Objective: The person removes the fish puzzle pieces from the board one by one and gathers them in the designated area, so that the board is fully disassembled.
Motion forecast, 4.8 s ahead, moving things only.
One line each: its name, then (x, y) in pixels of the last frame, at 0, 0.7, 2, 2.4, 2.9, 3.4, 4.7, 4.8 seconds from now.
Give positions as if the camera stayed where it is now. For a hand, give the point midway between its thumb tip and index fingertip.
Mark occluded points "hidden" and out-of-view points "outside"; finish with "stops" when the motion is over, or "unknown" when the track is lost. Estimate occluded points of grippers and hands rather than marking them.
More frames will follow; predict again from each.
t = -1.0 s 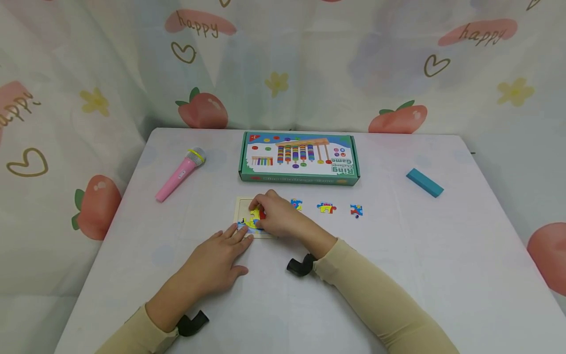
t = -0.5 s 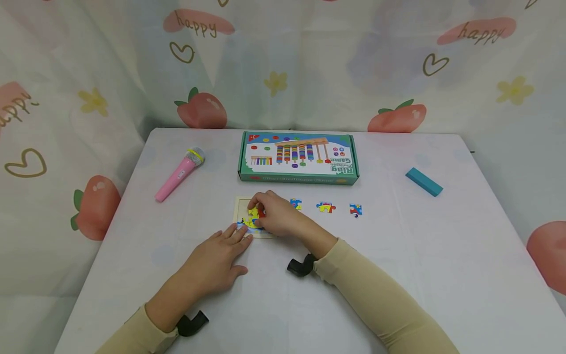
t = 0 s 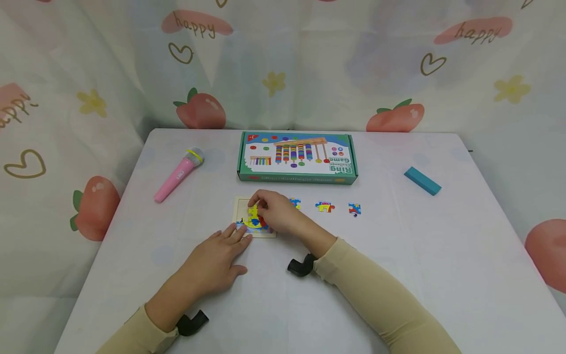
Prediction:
yellow fish-body puzzle piece: (254, 211) (263, 213) (324, 228) stops
right hand: (263, 208) (275, 208) (337, 220) (334, 213) (298, 211) (274, 213) stops

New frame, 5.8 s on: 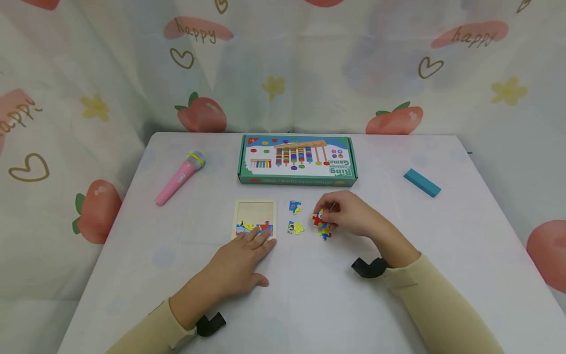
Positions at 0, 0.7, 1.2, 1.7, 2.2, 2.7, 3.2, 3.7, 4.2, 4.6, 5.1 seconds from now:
red fish-tail puzzle piece: (320, 220) (355, 232) stops
right hand: (327, 216) (362, 228) (360, 226) (359, 227) (349, 220) (296, 223) (259, 222) (255, 223) (254, 228) stops

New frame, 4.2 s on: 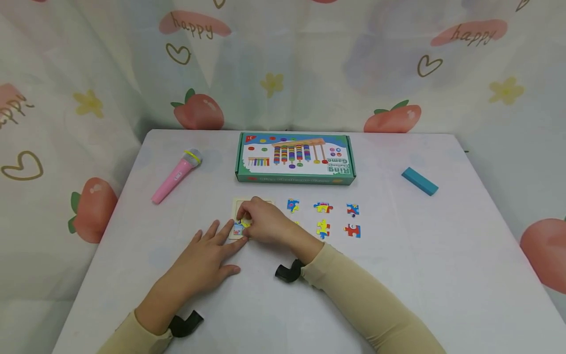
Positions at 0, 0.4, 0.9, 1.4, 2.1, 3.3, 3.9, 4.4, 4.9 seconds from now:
light blue corner puzzle piece: (240, 228) (239, 228) (239, 228) (239, 228) (239, 228) (240, 226) (267, 216) (290, 244) (290, 251)
right hand: (252, 227) (252, 226) (250, 228) (250, 229) (250, 230) (253, 220) (278, 212) (302, 237) (304, 244)

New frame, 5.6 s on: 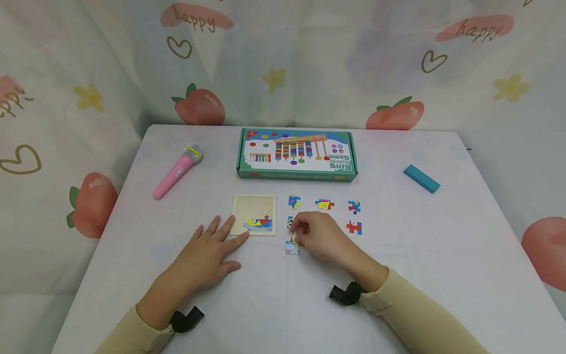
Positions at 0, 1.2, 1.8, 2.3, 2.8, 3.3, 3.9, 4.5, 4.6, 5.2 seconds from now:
yellow and blue edge puzzle piece: (254, 224) (254, 224) (252, 225) (250, 225) (250, 228) (262, 228) (301, 231) (321, 248) stops
right hand: (303, 236) (262, 221) (262, 226) (263, 222) (261, 223) (274, 224) (314, 230) (331, 241) stops

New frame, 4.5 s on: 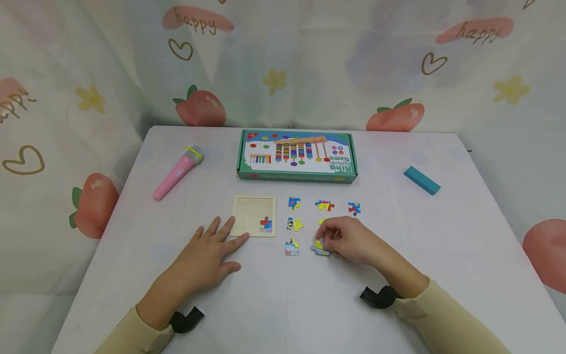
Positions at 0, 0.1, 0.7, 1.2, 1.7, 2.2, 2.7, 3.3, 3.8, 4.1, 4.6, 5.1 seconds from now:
red and blue corner puzzle piece: (266, 225) (266, 225) (266, 225) (266, 225) (266, 225) (266, 225) (266, 225) (265, 225) (265, 223) (264, 225) (276, 224) (309, 225)
right hand: (331, 243) (331, 243) (333, 246) (334, 247) (333, 243) (304, 225) (279, 217) (274, 226) (274, 225) (274, 222) (283, 222) (317, 225)

